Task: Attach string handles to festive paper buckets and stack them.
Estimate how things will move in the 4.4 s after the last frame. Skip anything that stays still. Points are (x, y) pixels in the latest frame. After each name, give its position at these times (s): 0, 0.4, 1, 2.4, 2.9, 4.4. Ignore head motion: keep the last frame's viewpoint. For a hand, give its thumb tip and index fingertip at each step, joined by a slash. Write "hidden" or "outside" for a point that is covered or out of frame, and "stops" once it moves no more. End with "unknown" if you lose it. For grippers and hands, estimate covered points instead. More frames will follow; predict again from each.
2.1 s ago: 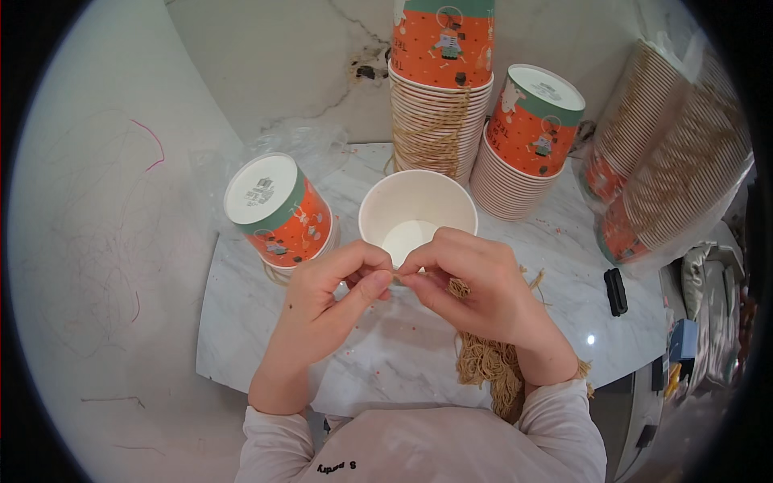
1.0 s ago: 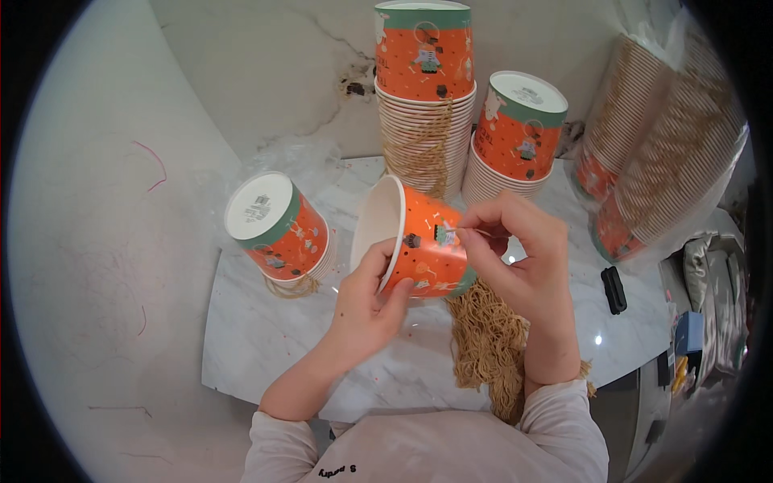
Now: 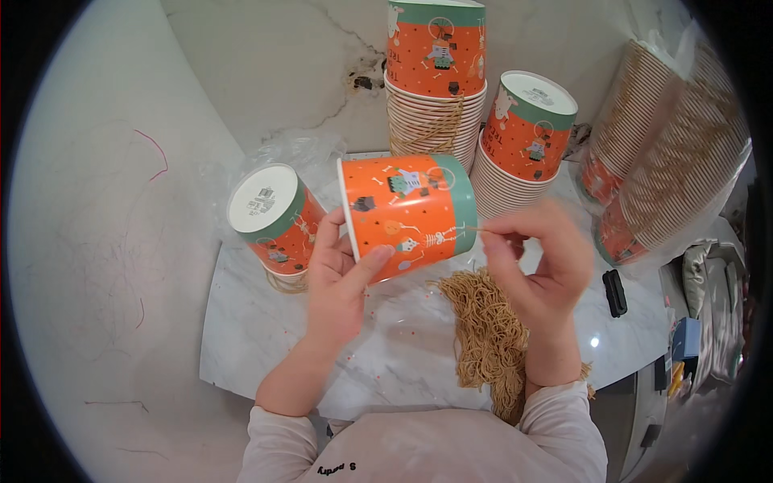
orange and green paper bucket: (407, 215) (412, 218) (407, 220) (403, 293) (410, 309) (425, 355)
piece of tan twine: (481, 229) (426, 235) (412, 249) (421, 244) (400, 264) (377, 293)
left hand: (384, 248)/(361, 204) (418, 275)/(402, 223) (418, 276)/(401, 223) (385, 252)/(380, 245) (391, 259)/(389, 252) (359, 257)/(371, 254)
right hand: (489, 237)/(495, 226) (437, 241)/(442, 233) (427, 252)/(428, 244) (445, 248)/(437, 236) (426, 265)/(421, 248) (420, 315)/(415, 309)

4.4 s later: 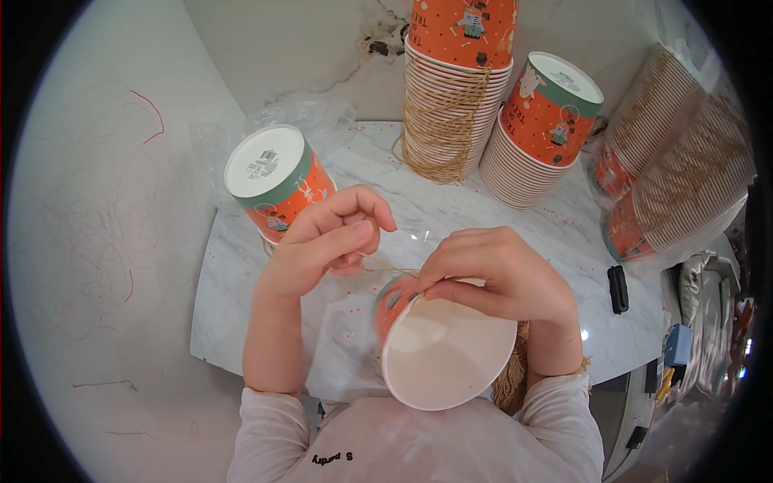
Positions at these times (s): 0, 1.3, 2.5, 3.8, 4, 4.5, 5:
orange and green paper bucket: (441, 341) (441, 306) (436, 308) (433, 309) stops
piece of tan twine: (389, 269) (415, 234) (423, 235) (421, 236) (417, 234) (432, 210) (437, 212)
left hand: (372, 228)/(384, 225) (378, 239)/(372, 234) (412, 245)/(424, 236) (414, 231)/(419, 227) (411, 237)/(419, 229) (421, 212)/(423, 200) (428, 213)/(433, 198)
right hand: (434, 295)/(429, 289) (444, 218)/(441, 215) (443, 226)/(436, 219) (429, 242)/(427, 234) (425, 248)/(424, 238) (439, 223)/(437, 211) (444, 214)/(441, 204)

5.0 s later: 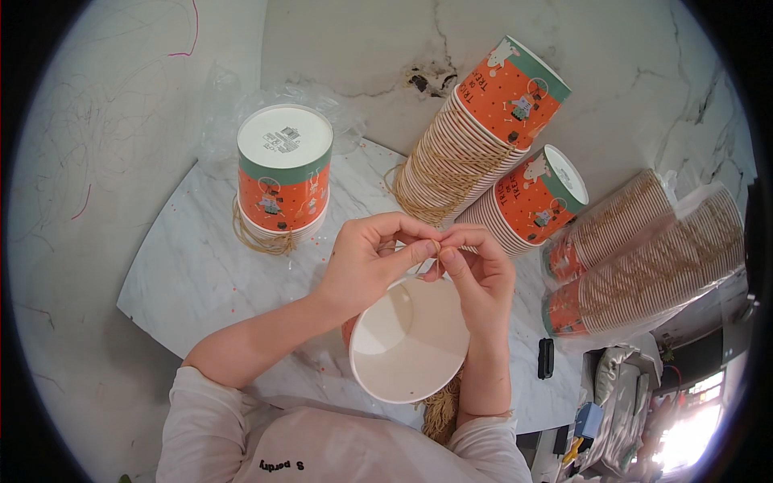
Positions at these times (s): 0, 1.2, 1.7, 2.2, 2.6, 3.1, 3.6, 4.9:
orange and green paper bucket: (407, 338) (406, 333) (408, 333) (406, 337) (405, 333) (408, 339) (396, 363) (394, 358)
piece of tan twine: (437, 249) (428, 253) (428, 259) (432, 260) (431, 256) (422, 274) (406, 287) (380, 247)
left hand: (429, 247)/(436, 236) (420, 250)/(419, 245) (423, 249)/(421, 249) (426, 249)/(425, 247) (415, 237)/(415, 238) (417, 249)/(412, 249) (413, 261)/(406, 257) (355, 192)/(351, 184)
right hand: (443, 253)/(444, 243) (441, 254)/(437, 247) (435, 260)/(437, 249) (436, 260)/(438, 249) (438, 258)/(440, 245) (433, 285)/(434, 277) (422, 293)/(418, 292) (400, 285)/(399, 286)

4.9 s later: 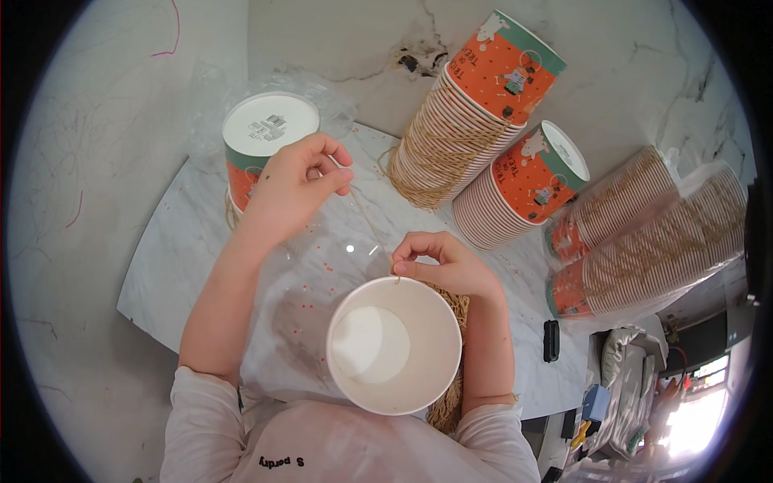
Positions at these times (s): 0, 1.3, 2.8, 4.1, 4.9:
orange and green paper bucket: (394, 345) (394, 341) (409, 281) (401, 278) (398, 282)
piece of tan twine: (374, 232) (388, 270) (392, 222) (375, 216) (365, 220)
left hand: (346, 176)/(342, 168) (389, 284)/(372, 259) (371, 242)/(386, 224) (367, 238)/(379, 223) (373, 245)/(380, 227)
right hand: (398, 270)/(397, 271) (422, 299)/(422, 278) (382, 300)/(363, 288) (369, 301)/(346, 287) (349, 277)/(345, 272)

